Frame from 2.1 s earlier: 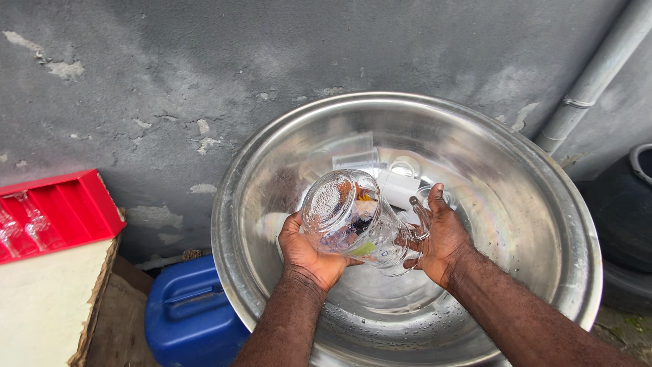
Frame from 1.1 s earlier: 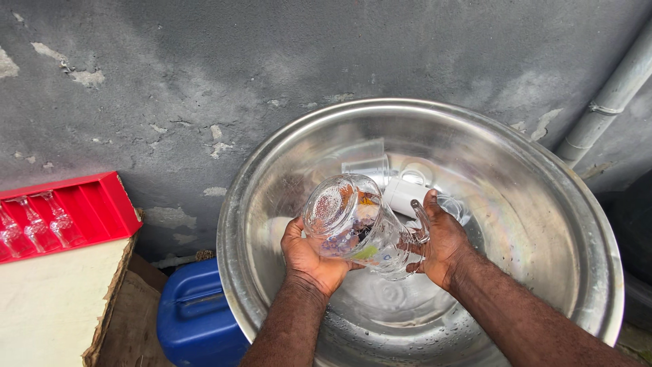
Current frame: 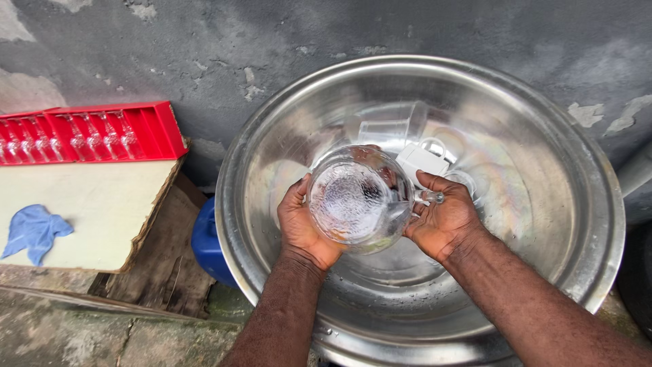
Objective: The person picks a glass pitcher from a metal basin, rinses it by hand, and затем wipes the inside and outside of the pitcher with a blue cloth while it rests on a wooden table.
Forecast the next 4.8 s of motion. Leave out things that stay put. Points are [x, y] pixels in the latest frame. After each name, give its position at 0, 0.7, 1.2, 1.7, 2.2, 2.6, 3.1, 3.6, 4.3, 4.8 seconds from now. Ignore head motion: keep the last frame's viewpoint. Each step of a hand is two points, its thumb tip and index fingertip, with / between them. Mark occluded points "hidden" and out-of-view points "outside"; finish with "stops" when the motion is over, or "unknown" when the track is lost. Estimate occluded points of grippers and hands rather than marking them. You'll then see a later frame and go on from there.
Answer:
glass pitcher with flower print: [361, 200] [319, 216] [185, 262] [104, 340] outside outside outside outside outside outside
left hand: [303, 175]/[332, 168] [251, 195]/[284, 182] [89, 251]/[172, 240] [10, 366]/[93, 322] outside outside outside outside outside outside
right hand: [421, 172]/[408, 180] [374, 168]/[353, 171] [237, 208]/[250, 191] [130, 285]/[138, 276] [94, 359]/[121, 320] [93, 364]/[106, 333] outside outside outside outside

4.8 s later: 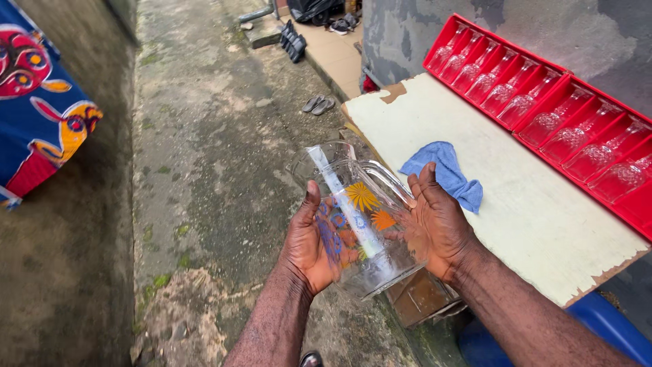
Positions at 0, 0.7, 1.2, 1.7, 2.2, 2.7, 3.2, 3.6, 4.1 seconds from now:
glass pitcher with flower print: [359, 219] [291, 159] [276, 146] [313, 129] [339, 104] [359, 93] [372, 118] [385, 123] [398, 120]
blue cloth: [445, 173] [445, 173] [445, 173] [445, 173] [445, 173] [445, 173] [445, 173] [421, 184] [429, 169]
left hand: [307, 185]/[351, 197] [233, 115]/[293, 135] [223, 107]/[277, 126] [269, 89]/[309, 108] [298, 61]/[345, 80] [342, 46]/[372, 75] [370, 79]/[382, 106] [383, 84]/[397, 111] [393, 81]/[405, 109]
right hand: [434, 166]/[413, 177] [350, 111]/[333, 126] [323, 92]/[307, 115] [367, 75]/[363, 106] [401, 60]/[393, 96] [419, 70]/[412, 103] [431, 155]/[433, 176] [414, 195]/[450, 198] [445, 178]/[440, 181]

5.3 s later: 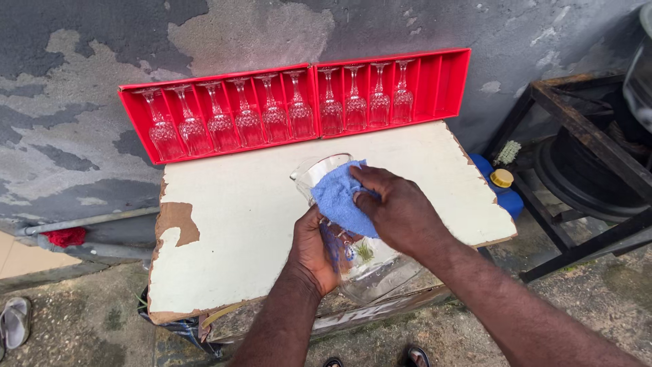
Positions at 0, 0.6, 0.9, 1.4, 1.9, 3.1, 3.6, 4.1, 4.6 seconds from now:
glass pitcher with flower print: [359, 230] [377, 222] [414, 224] [425, 236] [435, 245] [392, 224] [422, 217] [436, 219] [443, 217]
blue cloth: [343, 199] [440, 197] outside outside outside [444, 187] outside outside outside
left hand: [324, 201]/[344, 208] [346, 188]/[363, 195] [369, 184]/[410, 193] [382, 196]/[414, 196] [391, 197]/[421, 203] [360, 180]/[379, 194] [387, 168]/[392, 170] [399, 173]/[416, 195] [408, 171]/[423, 186]
right hand: [356, 196]/[352, 169] [395, 198]/[383, 187] [450, 189]/[422, 160] [460, 197]/[423, 203] [424, 194]/[414, 159] [400, 174]/[388, 142] [406, 172]/[395, 144] [426, 180]/[415, 135] [434, 189]/[419, 149]

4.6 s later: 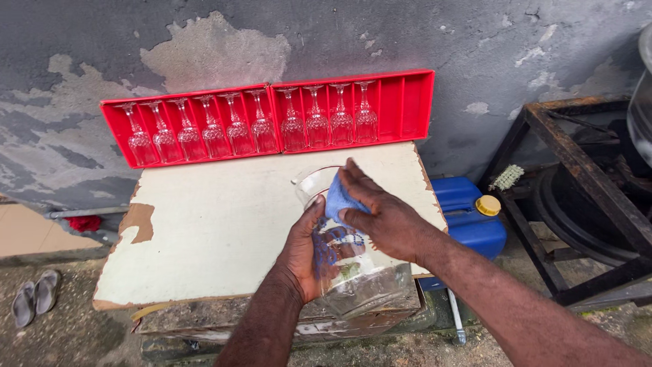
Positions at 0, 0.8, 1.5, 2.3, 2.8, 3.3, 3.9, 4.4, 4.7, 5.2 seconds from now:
glass pitcher with flower print: [352, 245] [295, 244] [339, 268] [417, 320] [403, 296] [380, 270] [402, 287] [449, 285] [491, 327] [478, 287]
blue cloth: [340, 199] [321, 240] [362, 266] [454, 301] [431, 280] [394, 208] [415, 237] [474, 285] [533, 282] [531, 315]
left hand: [317, 195]/[345, 210] [260, 191]/[314, 213] [310, 207]/[361, 233] [373, 255]/[413, 280] [368, 227]/[429, 260] [360, 196]/[408, 247] [397, 211]/[434, 257] [440, 218]/[471, 269] [480, 244]/[524, 295] [462, 213]/[511, 259]
right hand: [340, 216]/[337, 174] [308, 224]/[334, 204] [367, 263]/[364, 219] [459, 311]/[453, 268] [441, 292]/[438, 246] [383, 218]/[417, 174] [393, 244]/[435, 209] [481, 292]/[461, 268] [522, 279]/[584, 250] [545, 310]/[555, 276]

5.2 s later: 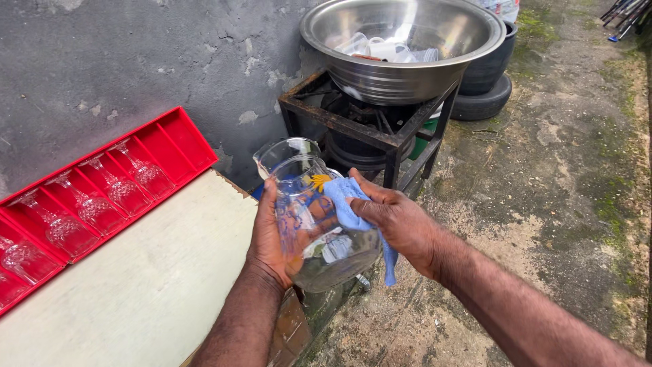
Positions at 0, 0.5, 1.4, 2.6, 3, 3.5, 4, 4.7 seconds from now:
glass pitcher with flower print: [319, 217] [321, 224] [327, 228] [347, 247] [339, 239] [354, 255] [312, 222] [340, 248]
blue cloth: [350, 205] [319, 185] [313, 193] [321, 204] [318, 202] [327, 212] [307, 223] [320, 184]
left hand: [268, 176]/[324, 185] [273, 179]/[326, 196] [293, 178]/[335, 198] [306, 195]/[344, 207] [304, 194]/[337, 206] [320, 206]/[351, 219] [285, 182]/[316, 196] [306, 204]/[330, 217]
right hand: [346, 192]/[348, 175] [316, 182]/[336, 148] [313, 188]/[328, 154] [315, 200]/[322, 162] [322, 193]/[316, 168] [326, 190]/[323, 154] [303, 218]/[317, 175] [313, 166]/[337, 131]

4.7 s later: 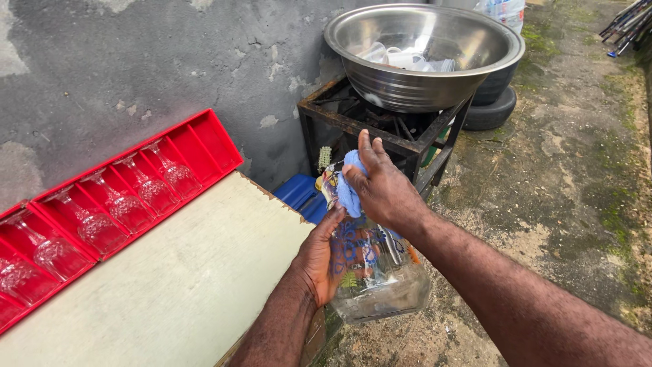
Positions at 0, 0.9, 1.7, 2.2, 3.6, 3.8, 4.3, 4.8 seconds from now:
glass pitcher with flower print: [371, 248] [352, 246] [348, 245] [381, 263] [439, 246] [405, 236] [391, 215] [345, 192]
blue cloth: [351, 185] [354, 206] [342, 219] [358, 199] [400, 194] [399, 217] [384, 188] [354, 176]
left hand: [338, 204]/[359, 218] [303, 196]/[350, 220] [313, 191]/[347, 212] [347, 206]/[373, 229] [390, 200]/[429, 212] [367, 197]/[397, 211] [354, 176]/[387, 198] [307, 153]/[348, 171]
right hand: [346, 166]/[367, 132] [352, 180]/[351, 183] [342, 207]/[358, 176] [353, 190]/[358, 144] [406, 183]/[413, 142] [415, 209]/[404, 181] [385, 175]/[402, 150] [360, 170]/[373, 140]

